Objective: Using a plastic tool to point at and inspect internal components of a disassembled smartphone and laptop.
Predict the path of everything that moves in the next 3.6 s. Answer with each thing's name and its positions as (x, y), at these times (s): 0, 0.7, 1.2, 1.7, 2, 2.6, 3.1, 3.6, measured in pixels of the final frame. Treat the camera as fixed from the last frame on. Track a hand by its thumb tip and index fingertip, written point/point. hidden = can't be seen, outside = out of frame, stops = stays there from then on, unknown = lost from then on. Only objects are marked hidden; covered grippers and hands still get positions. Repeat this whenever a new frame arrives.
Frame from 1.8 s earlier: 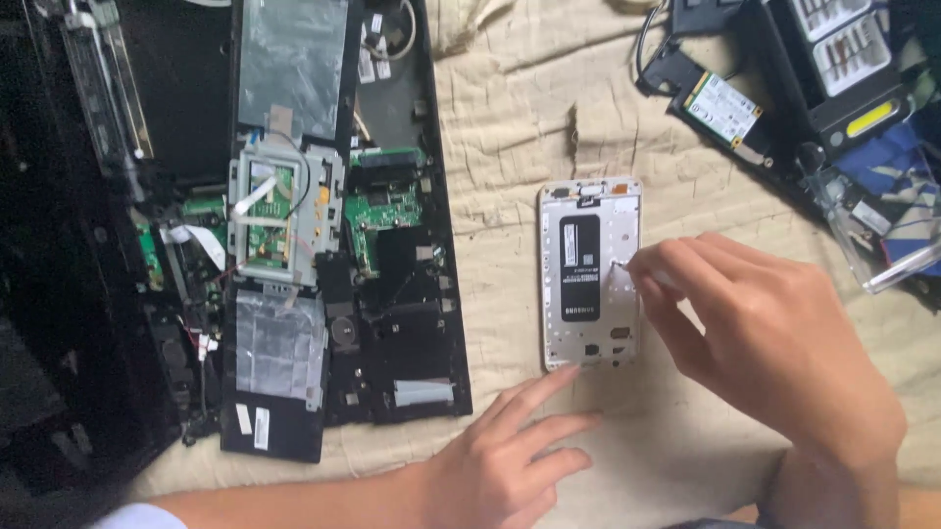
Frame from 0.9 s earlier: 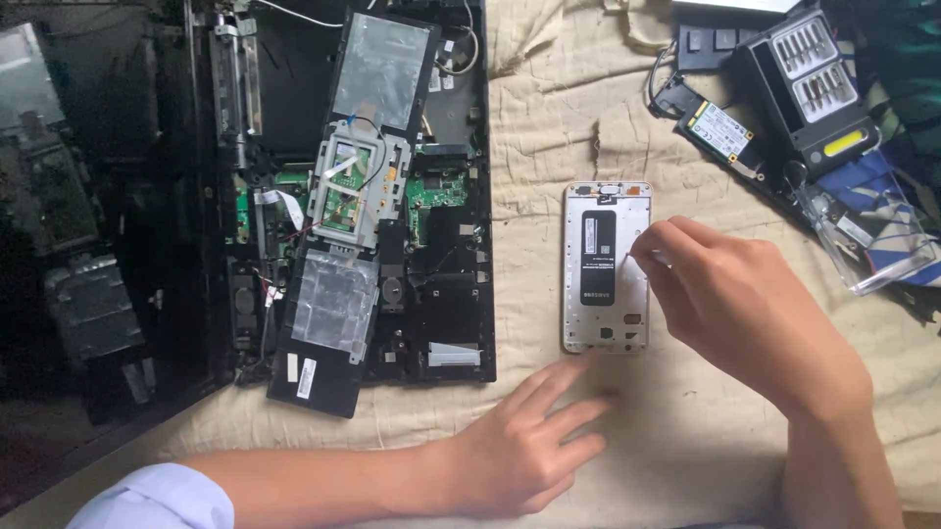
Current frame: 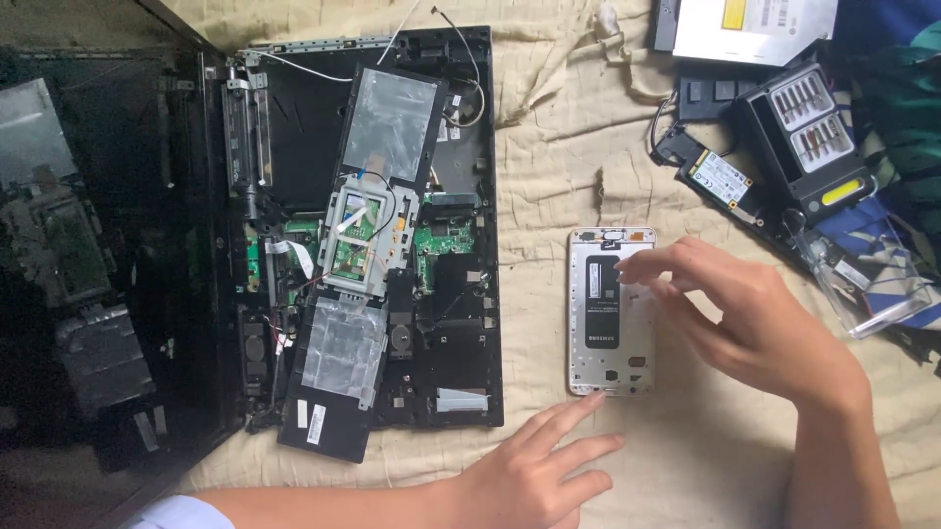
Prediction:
thin white plastic tool: (676, 284) (666, 285) (656, 292) (650, 293) (663, 296) (664, 295) (658, 298) (665, 303)
right hand: (659, 298)/(628, 273) (653, 289)/(654, 273) (655, 293)/(636, 271) (662, 298)/(634, 273) (672, 301)/(644, 276) (654, 310)/(653, 282) (653, 308)/(643, 282) (664, 317)/(652, 293)

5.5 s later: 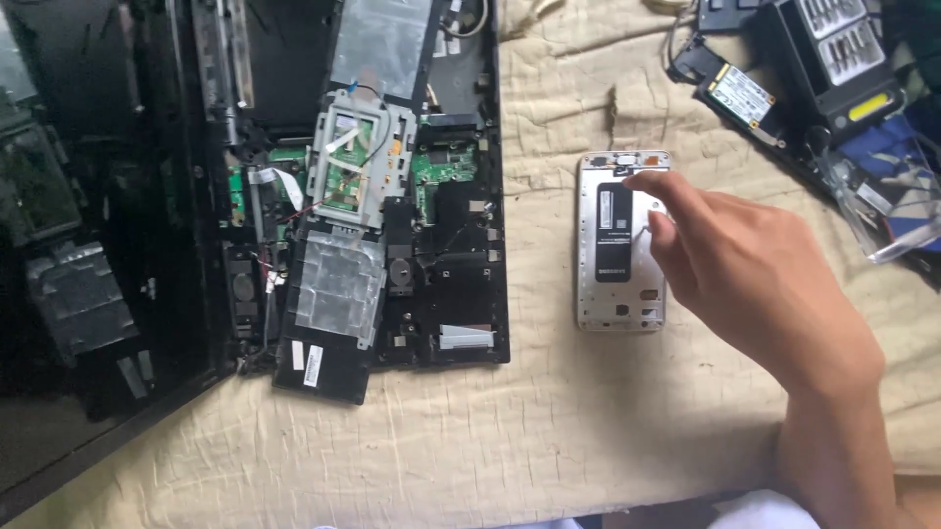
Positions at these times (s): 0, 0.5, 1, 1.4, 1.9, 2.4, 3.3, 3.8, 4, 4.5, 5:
thin white plastic tool: (662, 217) (650, 218) (650, 221) (632, 213) (652, 213) (651, 208) (653, 218) (673, 223) (672, 220) (683, 225) (681, 226)
right hand: (662, 221)/(646, 177) (660, 221)/(643, 186) (649, 226)/(631, 179) (645, 204)/(652, 205) (660, 209)/(641, 169) (658, 223)/(628, 162) (654, 222)/(649, 200) (667, 235)/(664, 193) (666, 235)/(663, 198) (664, 231)/(670, 174) (667, 241)/(669, 187)

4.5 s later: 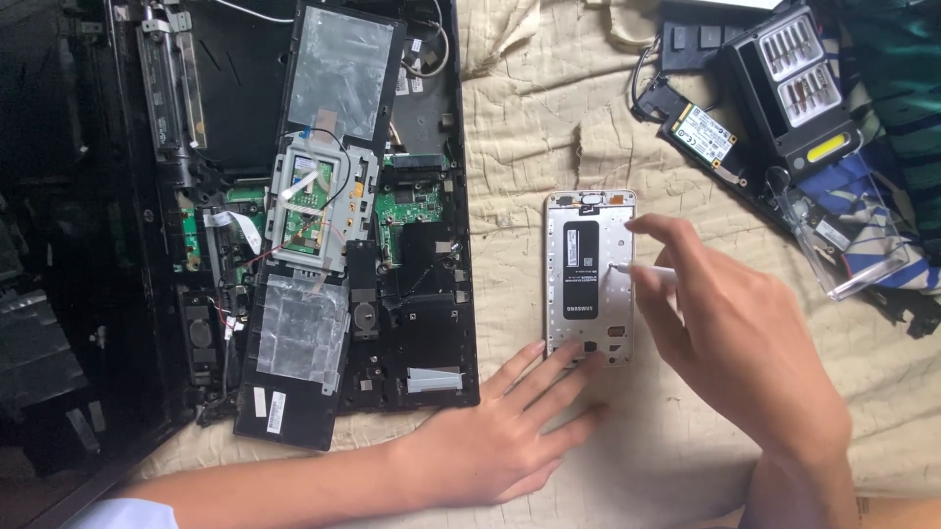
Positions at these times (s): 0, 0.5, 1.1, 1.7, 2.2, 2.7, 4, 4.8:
thin white plastic tool: (657, 273) (655, 273) (662, 268) hidden hidden hidden hidden (510, 170)
left hand: (552, 456)/(594, 405) (550, 464)/(594, 409) (553, 462)/(594, 410) (561, 457)/(601, 401) (564, 455)/(603, 406) (552, 459)/(593, 408) (548, 466)/(587, 435) (541, 475)/(584, 447)
right hand: (639, 278)/(643, 222) (642, 287)/(643, 234) (629, 276)/(642, 229) outside/(750, 521) unknown

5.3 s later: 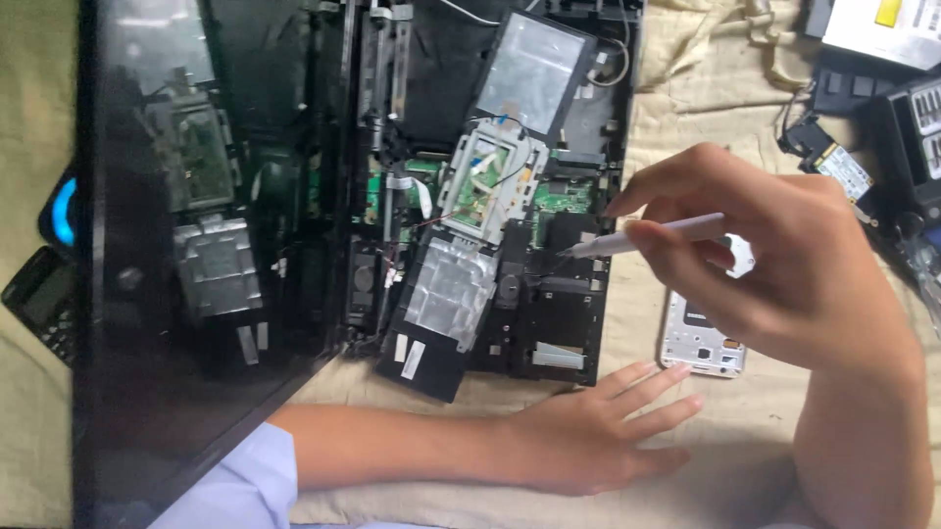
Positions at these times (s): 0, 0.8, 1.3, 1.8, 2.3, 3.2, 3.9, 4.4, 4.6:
thin white plastic tool: (647, 237) (602, 187) (556, 166) (575, 185) (560, 169) stops
left hand: (633, 471)/(684, 443) (618, 472)/(672, 438) (622, 463)/(660, 438) (627, 460)/(661, 435) (634, 409)/(636, 399) (595, 319)/(593, 242) stops
right hand: (641, 242)/(628, 219) (615, 188)/(574, 181) (551, 178)/(545, 169) (547, 193)/(562, 195) (547, 175)/(554, 171) (541, 177)/(541, 167) (532, 171)/(527, 146) (529, 179)/(522, 134) (532, 178)/(521, 136)

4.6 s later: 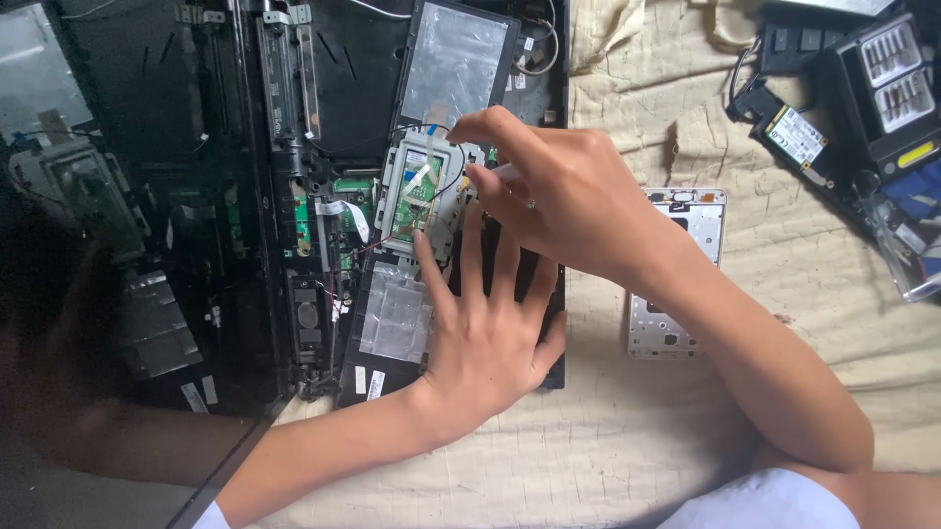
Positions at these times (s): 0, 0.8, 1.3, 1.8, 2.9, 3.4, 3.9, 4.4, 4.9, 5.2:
thin white plastic tool: (503, 173) (502, 170) (485, 172) (512, 173) (483, 177) (494, 181) (499, 180) (485, 179) (500, 181) (491, 180)
right hand: (475, 177)/(456, 134) (474, 176)/(460, 140) (475, 175)/(467, 169) (480, 165)/(475, 148) (477, 179)/(487, 181) (490, 185)/(456, 158) (489, 184)/(458, 158) (476, 184)/(478, 177) (493, 184)/(466, 159) (480, 190)/(478, 176)

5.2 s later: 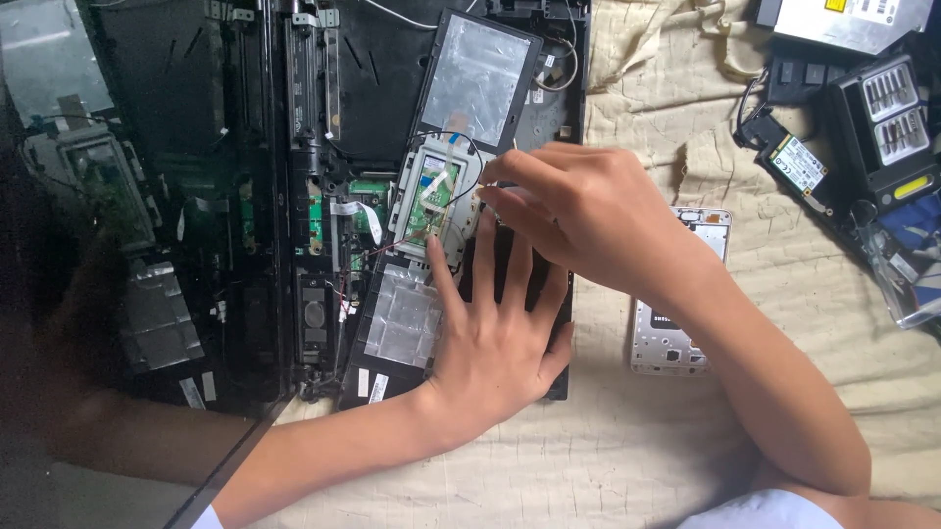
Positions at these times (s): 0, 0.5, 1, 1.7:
thin white plastic tool: (510, 191) (508, 195) (503, 206) (896, 263)
right hand: (498, 200)/(498, 186) (496, 193)/(474, 161) (499, 194)/(464, 156) outside

